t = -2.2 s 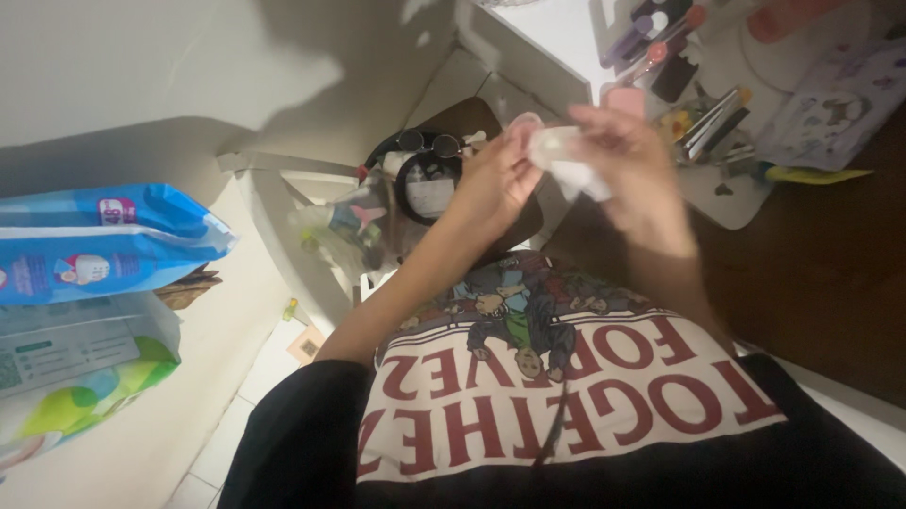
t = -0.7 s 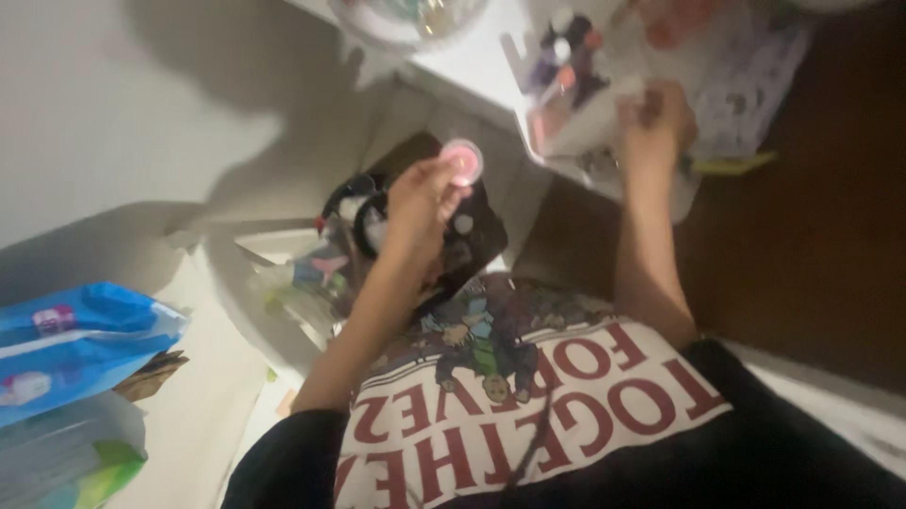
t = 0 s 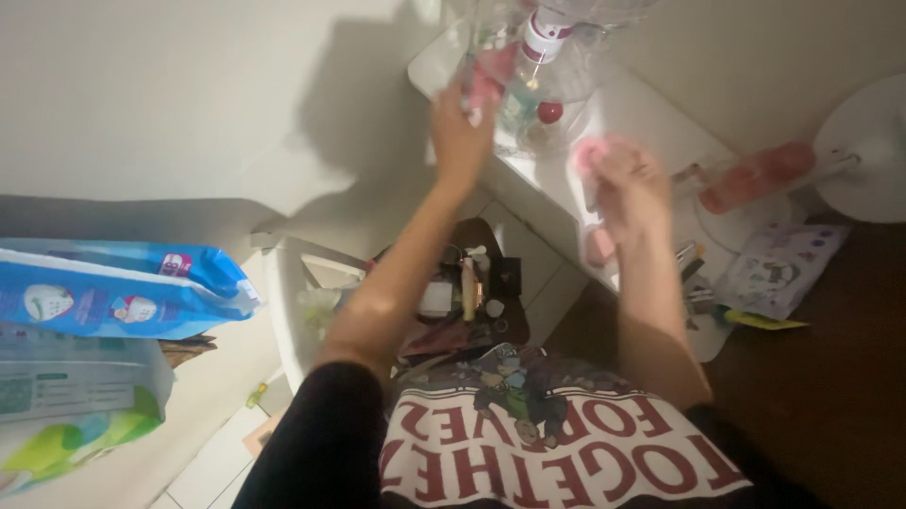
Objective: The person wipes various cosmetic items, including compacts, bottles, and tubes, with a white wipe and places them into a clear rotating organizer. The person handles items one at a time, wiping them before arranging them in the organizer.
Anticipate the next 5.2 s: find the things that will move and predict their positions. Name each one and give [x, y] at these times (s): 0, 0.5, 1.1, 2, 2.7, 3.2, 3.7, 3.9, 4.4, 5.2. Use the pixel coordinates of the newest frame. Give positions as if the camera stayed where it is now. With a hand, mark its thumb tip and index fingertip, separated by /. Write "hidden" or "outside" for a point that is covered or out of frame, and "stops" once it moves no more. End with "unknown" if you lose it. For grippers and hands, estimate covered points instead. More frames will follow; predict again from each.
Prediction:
white wipe: hidden hidden hidden hidden hidden hidden hidden [648, 291] [648, 291] [644, 271]
round pink compact: [593, 157] [612, 125] [625, 121] [617, 105] [594, 69] hidden hidden hidden hidden hidden
clear rotating organizer: [535, 73] [525, 82] [549, 63] [564, 62] [550, 73] hidden hidden hidden hidden [522, 172]
left hand: [495, 97]/[470, 73] [496, 83]/[500, 94] [520, 109]/[506, 99] [578, 108]/[554, 92] [523, 61]/[485, 40] unknown
right hand: [601, 153]/[607, 138] [630, 135]/[630, 116] [640, 127]/[645, 113] [633, 114]/[636, 101] [608, 71]/[612, 68] unknown

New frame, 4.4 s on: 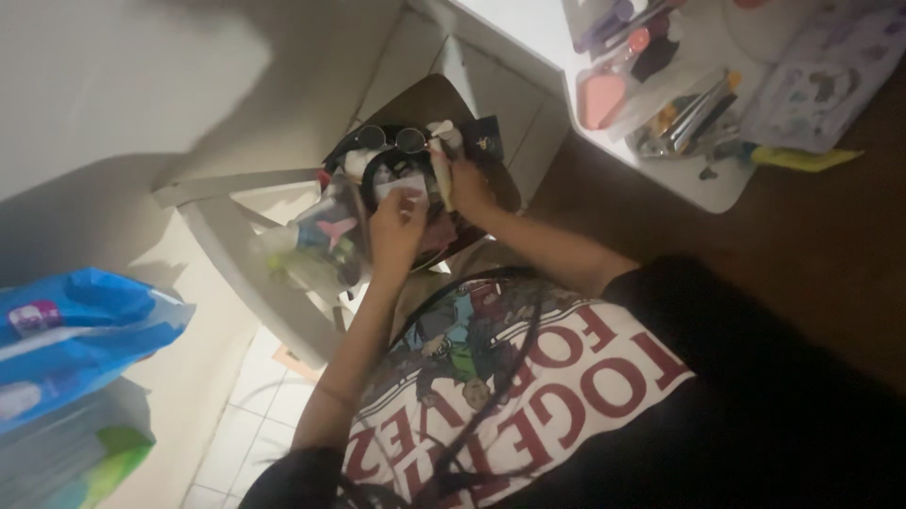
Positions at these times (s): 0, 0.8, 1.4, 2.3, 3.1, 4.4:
white wipe: [657, 98] [645, 65] [462, 131] [477, 136] [469, 125] [405, 176]
rose-gold capped cosmetic bottle: hidden [487, 146] [476, 160] [452, 191] [443, 193] [429, 203]
left hand: [421, 200]/[415, 194] [479, 135]/[504, 104] [490, 174]/[452, 73] [477, 189]/[408, 99] [478, 186]/[412, 94] [393, 207]/[401, 98]
right hand: [446, 177]/[448, 164] [650, 29]/[693, 19] [506, 177]/[518, 177] [509, 151]/[507, 132] [498, 137]/[490, 133] [463, 210]/[426, 177]

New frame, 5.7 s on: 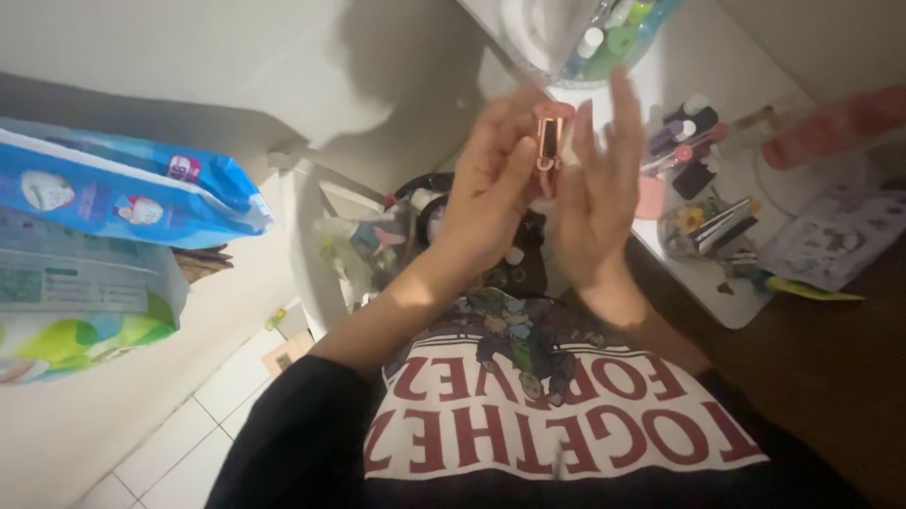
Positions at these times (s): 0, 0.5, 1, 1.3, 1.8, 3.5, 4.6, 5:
white wipe: [569, 146] [542, 187] [551, 136] [562, 169] [612, 118] [540, 158] [561, 228] [509, 203]
rose-gold capped cosmetic bottle: [549, 148] [544, 141] [557, 196] [542, 175] [587, 154] hidden hidden hidden
left hand: [531, 150]/[535, 91] [517, 127]/[540, 96] [533, 159]/[552, 104] [558, 207]/[518, 110] [599, 187]/[585, 139] [550, 181]/[536, 144] [568, 226]/[561, 201] [517, 200]/[509, 180]
right hand: [578, 131]/[593, 73] [546, 196]/[563, 151] [581, 166]/[553, 84] [594, 176]/[568, 132] [630, 127]/[620, 119] unknown

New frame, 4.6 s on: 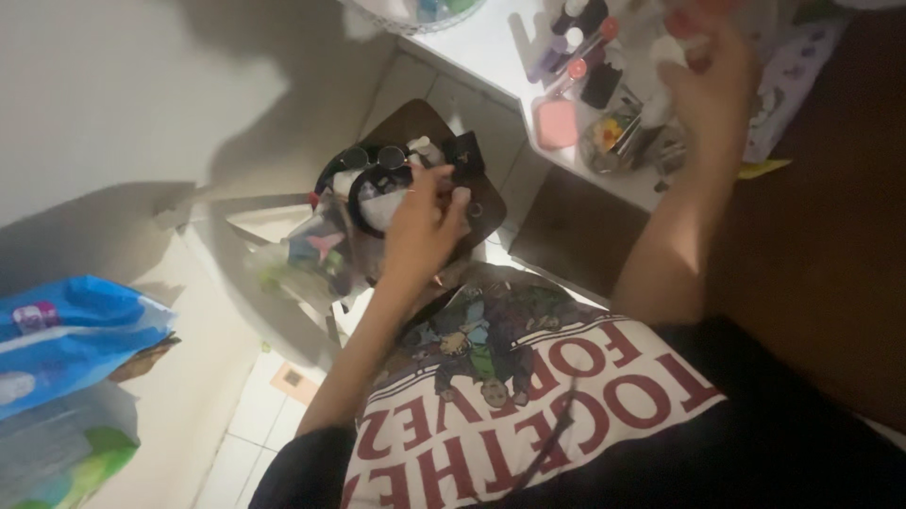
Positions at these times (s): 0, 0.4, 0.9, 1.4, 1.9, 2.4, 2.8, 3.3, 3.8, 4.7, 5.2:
white wipe: [456, 202] [393, 192] [391, 129] [493, 102] [431, 102] [458, 141] [444, 119] [461, 20] outside outside [609, 70]
clear rotating organizer: [413, 13] [413, 13] [413, 13] [413, 13] [413, 13] [413, 13] [413, 13] outside outside stops
silver lipstick with coral end: [562, 81] [562, 81] [534, 80] [499, 78] [475, 90] [448, 103] [360, 51] outside hidden hidden hidden
left hand: [461, 198]/[446, 171] [399, 187]/[384, 165] [401, 124]/[391, 99] [479, 94]/[513, 98] [439, 95]/[455, 67] [444, 136]/[425, 81] [370, 70]/[349, 28] outside outside outside unknown
right hand: [670, 67]/[687, 24] [626, 30]/[634, 5] outside [489, 78]/[478, 31] [447, 127]/[416, 96] [468, 111]/[454, 87] [442, 85]/[423, 74] outside outside outside [612, 36]/[623, 31]

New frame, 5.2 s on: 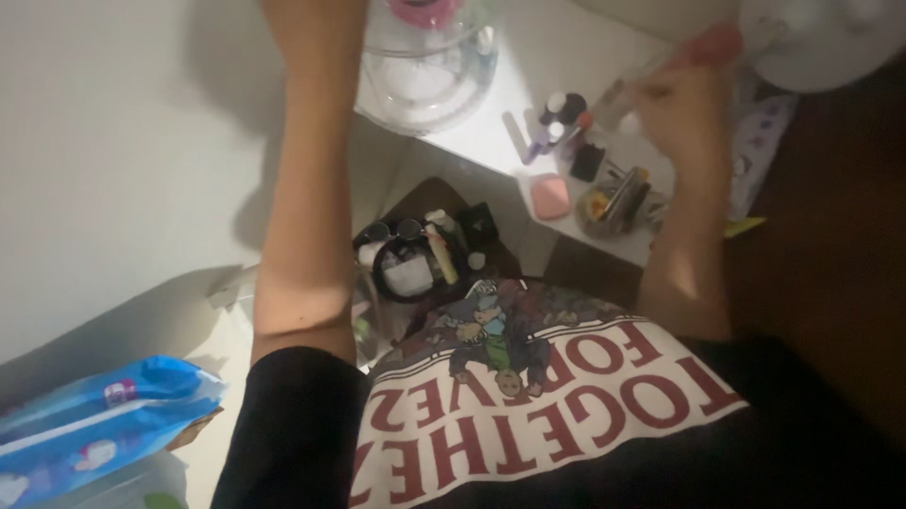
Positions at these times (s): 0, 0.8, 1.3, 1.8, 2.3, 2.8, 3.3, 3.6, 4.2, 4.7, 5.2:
white wipe: [630, 123] [455, 129] [463, 139] [447, 163] [398, 105] [445, 96] [489, 88] [489, 88] [489, 117] [604, 86] [546, 145]
silver lipstick with coral end: [572, 131] [584, 88] [500, 96] [401, 105] [409, 142] [369, 113] [404, 96] [410, 141] [403, 145] [345, 158] [346, 174]
right hand: [629, 95]/[638, 91] [623, 82]/[630, 69] [469, 86]/[442, 41] [441, 164]/[408, 136] [433, 101]/[415, 92] [416, 120]/[409, 136] [449, 78]/[440, 13] [450, 93]/[440, 99] [439, 149]/[432, 100] [536, 112]/[549, 73] [474, 163]/[491, 121]

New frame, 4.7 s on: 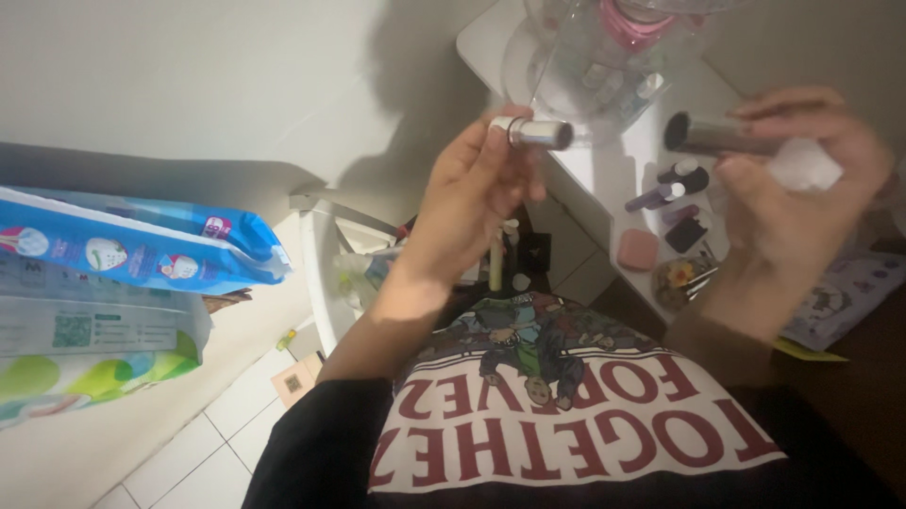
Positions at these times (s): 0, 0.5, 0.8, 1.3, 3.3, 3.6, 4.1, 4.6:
white wipe: [803, 165] [730, 196] [721, 202] [707, 127] [558, 153] [569, 180] [632, 215] [589, 178]
silver lipstick with coral end: [535, 133] [536, 147] [593, 146] [637, 102] hidden hidden hidden hidden
left hand: [494, 133]/[528, 118] [503, 139]/[555, 124] [530, 140]/[560, 123] [606, 133]/[598, 93] [558, 143]/[557, 125] [573, 182]/[572, 167] [633, 232]/[636, 196] [563, 162]/[617, 172]
right hand: [715, 164]/[751, 134] [643, 185]/[688, 154] [634, 173]/[682, 136] [673, 122]/[676, 94] [801, 22]/[818, 9] [791, 186]/[798, 169] [642, 212]/[654, 208] [590, 194]/[617, 145]

